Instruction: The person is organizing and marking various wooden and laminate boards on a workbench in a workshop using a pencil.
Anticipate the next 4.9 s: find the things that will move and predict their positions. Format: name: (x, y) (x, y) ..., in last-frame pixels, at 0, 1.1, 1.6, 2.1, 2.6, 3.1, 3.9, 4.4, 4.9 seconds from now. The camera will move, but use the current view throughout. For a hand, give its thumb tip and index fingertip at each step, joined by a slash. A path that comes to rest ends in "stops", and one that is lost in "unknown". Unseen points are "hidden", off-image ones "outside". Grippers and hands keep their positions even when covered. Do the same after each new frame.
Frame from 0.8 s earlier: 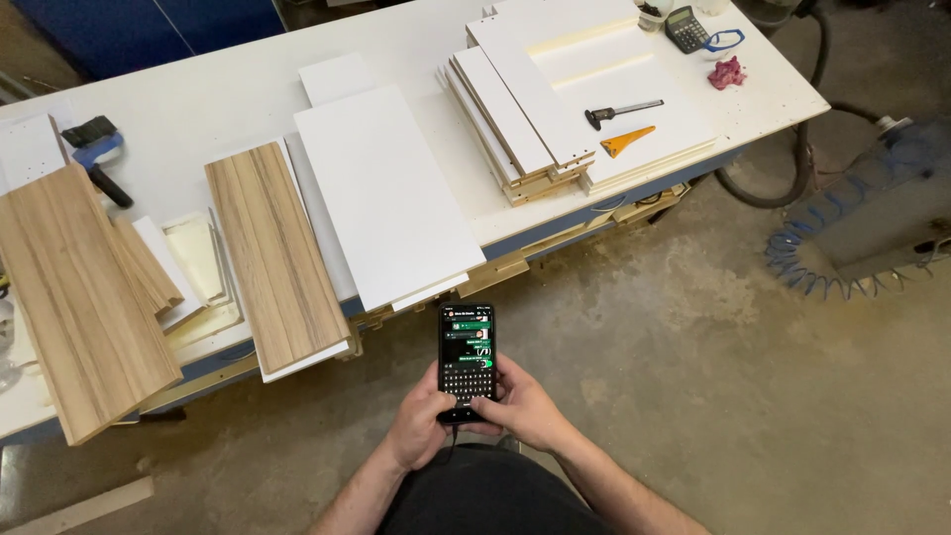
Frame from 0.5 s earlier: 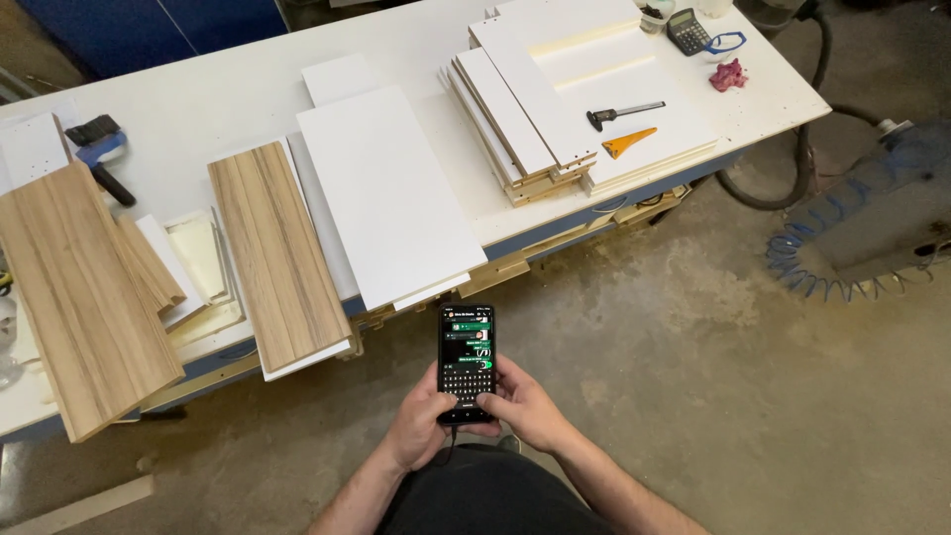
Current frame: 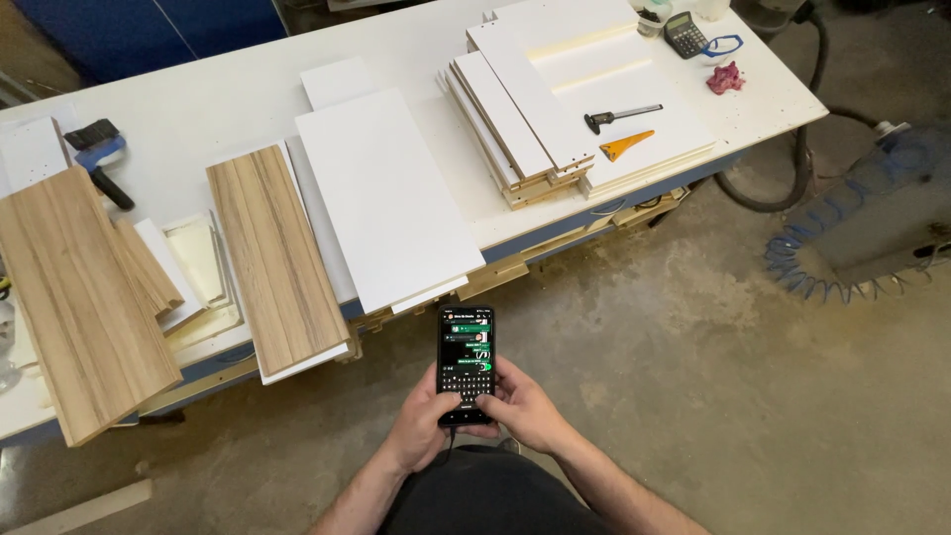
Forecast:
left hand: (460, 396)/(469, 362) (459, 392)/(473, 355) (480, 402)/(477, 366) (464, 404)/(473, 359) (471, 394)/(477, 361) (470, 396)/(478, 359) (460, 397)/(474, 355) (465, 409)/(475, 357) (464, 417)/(482, 354)
right hand: (479, 398)/(470, 358) (482, 398)/(473, 356) (482, 390)/(472, 365) (472, 407)/(469, 363) (478, 403)/(473, 365) (487, 400)/(480, 361) (482, 394)/(475, 360) (480, 401)/(476, 357) (503, 369)/(480, 370)

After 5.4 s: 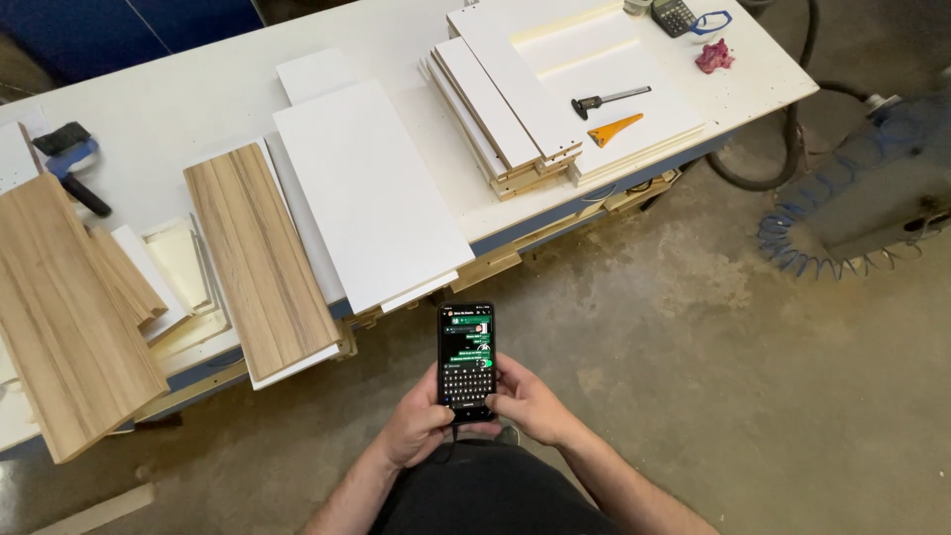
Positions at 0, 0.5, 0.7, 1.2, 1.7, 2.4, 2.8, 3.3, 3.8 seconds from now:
black smartphone: (467, 363) (468, 364) (469, 367) (469, 365) (510, 351) (612, 270) (637, 188) (647, 132) (605, 195)
left hand: (458, 416)/(472, 355) (456, 420)/(471, 358) (462, 422)/(476, 358) (466, 426)/(474, 361) (516, 402)/(515, 346) (606, 316)/(618, 270) (616, 170)/(647, 192) (635, 122)/(649, 135) (590, 181)/(587, 185)
right hand: (485, 400)/(471, 357) (484, 401)/(473, 357) (491, 366)/(476, 377) (516, 354)/(481, 355) (583, 359)/(558, 354) (660, 302)/(641, 294) (690, 183)/(687, 159) (676, 134)/(657, 130) (612, 150)/(596, 153)

